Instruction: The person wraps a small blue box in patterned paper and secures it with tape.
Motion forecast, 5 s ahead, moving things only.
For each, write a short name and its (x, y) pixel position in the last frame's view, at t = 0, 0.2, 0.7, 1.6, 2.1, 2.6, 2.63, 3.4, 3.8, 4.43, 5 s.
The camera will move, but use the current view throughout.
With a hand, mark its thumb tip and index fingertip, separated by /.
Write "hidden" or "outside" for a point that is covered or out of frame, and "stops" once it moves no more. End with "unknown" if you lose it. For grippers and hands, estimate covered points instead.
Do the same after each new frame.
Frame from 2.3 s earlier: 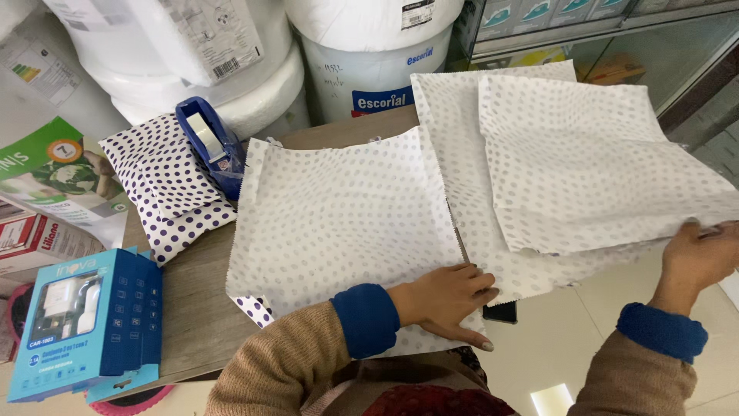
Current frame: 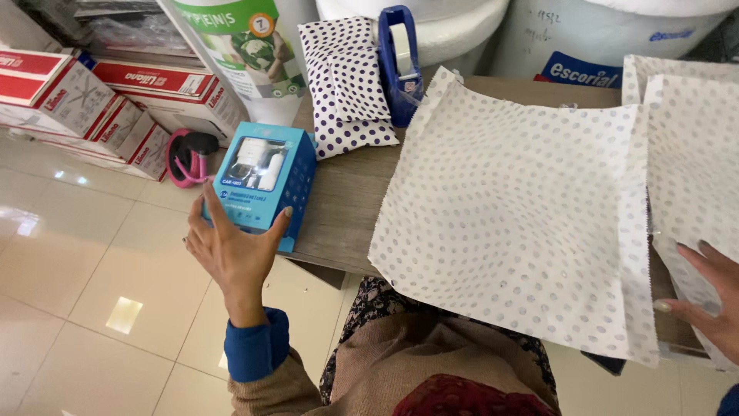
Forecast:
polka-dot wrapping paper sheet: (520, 214) (520, 214) (520, 214) (485, 198) (416, 205) (400, 196) (402, 196) (412, 192) (424, 190) (428, 197) (426, 196)
small blue charger box: (259, 177) (255, 180) (509, 197) (471, 200) (366, 216) (366, 216) (366, 216) hidden hidden hidden hidden
left hand: (287, 208)/(209, 181) (271, 213)/(200, 190) (458, 240)/(460, 181) (421, 242)/(422, 163) (333, 213)/(360, 217) (288, 241)/(349, 229) (290, 244)/(349, 227) (332, 201)/(329, 222) (346, 208)/(337, 198) (396, 229)/(400, 225) (434, 263)/(443, 223)
right hand: (659, 303)/(675, 248) (638, 314)/(655, 253) (615, 336)/(626, 278) (507, 319)/(498, 293) (502, 294)/(478, 275) (485, 220)/(468, 207) (485, 216)/(468, 202) (465, 194)/(468, 202) (474, 189)/(477, 203) (477, 193)/(474, 201) (494, 169)/(488, 145)

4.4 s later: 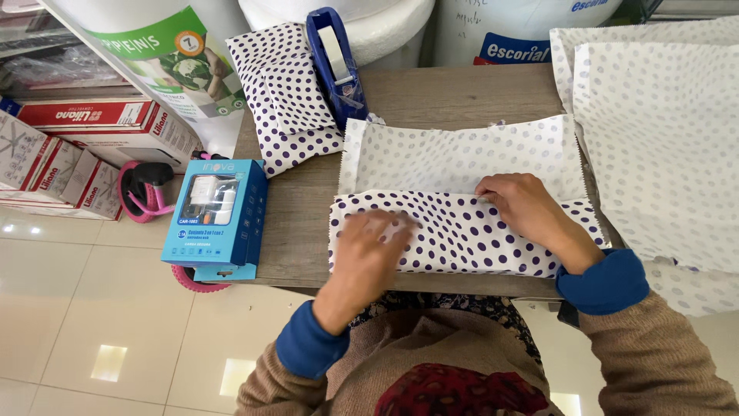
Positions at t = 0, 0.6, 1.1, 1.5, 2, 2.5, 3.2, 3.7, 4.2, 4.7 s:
polka-dot wrapping paper sheet: (462, 202) (461, 204) (458, 194) (471, 218) (474, 227) (474, 221) (466, 216) (468, 218) (466, 208) (464, 205)
left hand: (409, 235)/(414, 231) (453, 267)/(456, 225) (455, 259)/(459, 214) (455, 257)/(460, 209) (451, 264)/(430, 238) (392, 253)/(397, 175) (342, 206)/(348, 207) (378, 240)/(369, 201) (446, 249)/(452, 214) (441, 239)/(451, 210)
right hand: (484, 192)/(481, 200) (497, 166)/(488, 143) (517, 125)/(510, 120) (544, 160)/(542, 160) (519, 240)/(511, 227) (483, 263)/(492, 233) (501, 247)/(489, 222) (495, 248)/(490, 226) (497, 242)/(493, 211) (506, 259)/(497, 221)

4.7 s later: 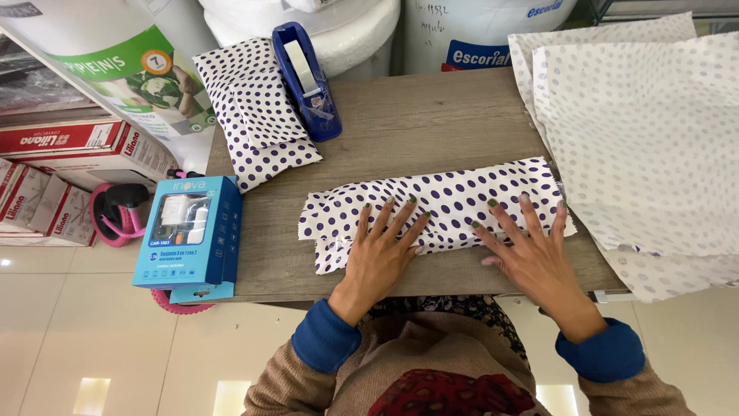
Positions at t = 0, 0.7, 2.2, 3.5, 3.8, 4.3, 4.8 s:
polka-dot wrapping paper sheet: (439, 210) (437, 209) (430, 214) stops
left hand: (420, 246)/(428, 216) (418, 247)/(427, 217) (397, 251)/(413, 240) (422, 258)/(424, 236) (423, 259)/(424, 236) (399, 248)/(405, 243) (373, 234)/(371, 226)
right hand: (484, 261)/(472, 224) (490, 279)/(484, 243) (554, 191)/(551, 194) (484, 225)/(481, 229) (475, 239)/(475, 229) (457, 242)/(464, 240) (436, 243)/(439, 235)

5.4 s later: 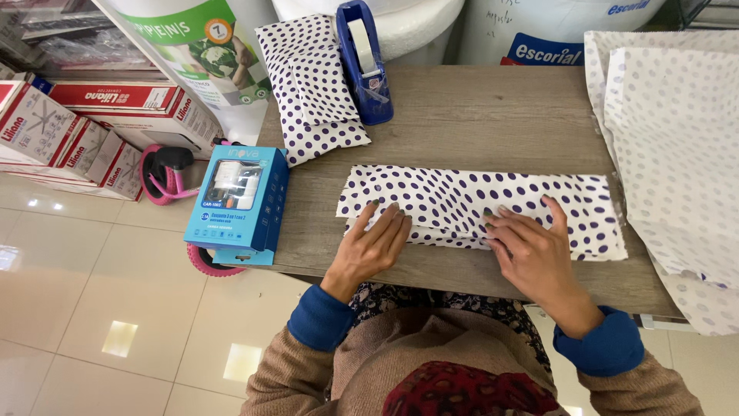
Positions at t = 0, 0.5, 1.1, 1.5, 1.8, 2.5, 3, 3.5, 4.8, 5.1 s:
polka-dot wrapping paper sheet: (479, 208) (482, 206) (477, 207) (476, 207) (477, 206) (481, 204) (482, 190) (497, 185) (487, 185) (490, 184)
left hand: (400, 224)/(406, 223) (438, 241)/(447, 223) (452, 235)/(451, 227) (450, 234)/(450, 228) (451, 232)/(450, 227) (451, 235)/(454, 224) (421, 226)/(423, 217) (420, 224)/(424, 216) stops
right hand: (485, 238)/(486, 231) (497, 231)/(480, 229) (522, 246)/(516, 231) (512, 237)/(515, 232) (516, 245)/(517, 241) (520, 236)/(511, 233) (517, 233)/(511, 208) (371, 54)/(392, 61) (369, 82)/(374, 87) (376, 89)/(378, 90)

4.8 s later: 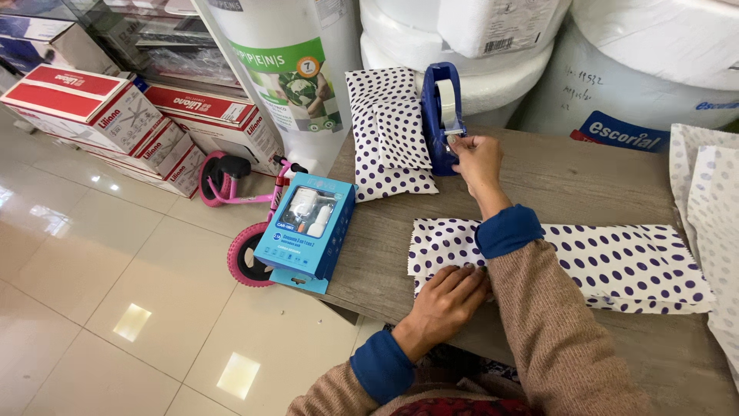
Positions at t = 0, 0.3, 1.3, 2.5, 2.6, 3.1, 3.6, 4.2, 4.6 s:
polka-dot wrapping paper sheet: (566, 266) (571, 266) (556, 265) (559, 265) (559, 266) (560, 265) (534, 261) (554, 238) (557, 245)
piece of clear tape: (454, 133) (454, 141) (489, 272) hidden hidden hidden hidden hidden hidden
left hand: (483, 287)/(488, 279) (485, 286)/(488, 283) (488, 293)/(481, 287) (490, 291)/(488, 283) (490, 291)/(490, 284) (487, 298)/(480, 283) (481, 350)/(476, 334) (468, 288)/(463, 264) (482, 354)/(487, 325)
right hand: (448, 139)/(451, 143) (454, 147)/(456, 148) (498, 283)/(477, 258) (500, 286)/(507, 247) (501, 289)/(504, 250) (521, 298)/(509, 272) (557, 304)/(510, 278) (567, 319)/(575, 302) (594, 309)/(595, 297)

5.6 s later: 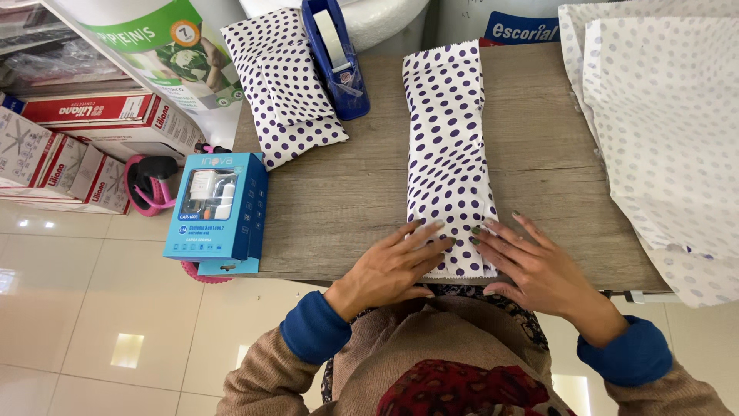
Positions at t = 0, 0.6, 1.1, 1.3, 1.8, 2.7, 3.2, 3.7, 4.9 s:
left hand: (433, 296)/(440, 261) (433, 288)/(457, 262) (439, 287)/(456, 264) (442, 284)/(457, 261) (452, 269)/(451, 254) (465, 284)/(473, 265) (450, 275)/(454, 277) (438, 264)/(438, 259) (445, 277)/(448, 263)
right hand: (481, 293)/(474, 247) (497, 283)/(495, 224) (499, 276)/(493, 242) (499, 269)/(491, 250) (502, 262)/(499, 249) (491, 284)/(486, 247) (494, 277)/(487, 272) (494, 261)/(495, 259) (480, 260)/(513, 243)

